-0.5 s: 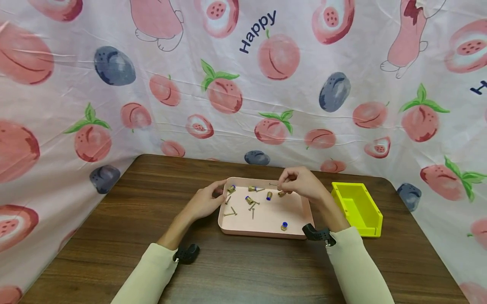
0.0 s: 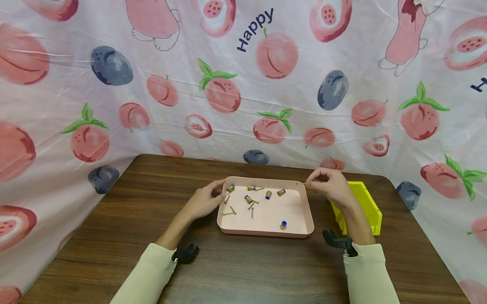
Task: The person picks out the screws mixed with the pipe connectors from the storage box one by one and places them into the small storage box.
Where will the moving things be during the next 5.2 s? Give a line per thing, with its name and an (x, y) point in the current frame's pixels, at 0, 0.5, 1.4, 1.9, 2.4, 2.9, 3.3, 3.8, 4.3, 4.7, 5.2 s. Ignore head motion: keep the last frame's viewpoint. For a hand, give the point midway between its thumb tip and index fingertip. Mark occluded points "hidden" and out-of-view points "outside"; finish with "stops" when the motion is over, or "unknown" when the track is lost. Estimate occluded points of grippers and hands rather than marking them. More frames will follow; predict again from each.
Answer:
small metal screw: (301, 182) (332, 179) (347, 188) hidden hidden hidden hidden hidden hidden hidden hidden
small metal screw: (259, 189) (259, 189) (259, 189) (259, 189) (259, 189) (259, 189) (259, 189) (259, 189) (259, 189) (258, 196) (258, 201)
right hand: (298, 183) (327, 180) (343, 186) (341, 182) (312, 172) (286, 176) (272, 176) (253, 187) (252, 190) (252, 195) (251, 200)

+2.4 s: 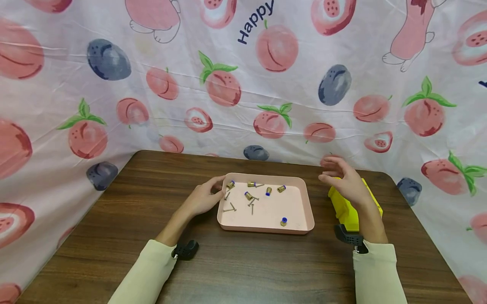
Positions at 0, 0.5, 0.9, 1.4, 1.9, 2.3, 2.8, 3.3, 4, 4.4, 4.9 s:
small metal screw: (259, 186) (259, 186) (259, 186) (259, 186) (259, 186) (258, 192) (258, 197) (257, 196) (256, 195) (256, 190) (270, 179)
right hand: (313, 167) (287, 171) (272, 171) (253, 182) (252, 186) (253, 190) (252, 196) (252, 196) (251, 196) (250, 189) (262, 179)

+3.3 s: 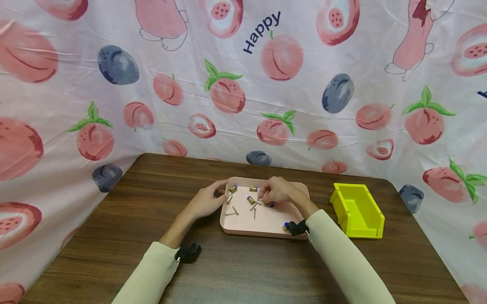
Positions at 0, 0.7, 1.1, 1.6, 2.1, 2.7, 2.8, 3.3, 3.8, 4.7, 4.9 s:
small metal screw: (259, 199) (259, 198) (259, 193) (273, 183) (288, 181) (319, 178) (325, 178) (344, 182) hidden hidden hidden
right hand: (255, 199) (254, 199) (253, 192) (265, 182) (282, 182) (312, 178) (318, 179) (337, 182) (341, 182) (300, 182) (295, 183)

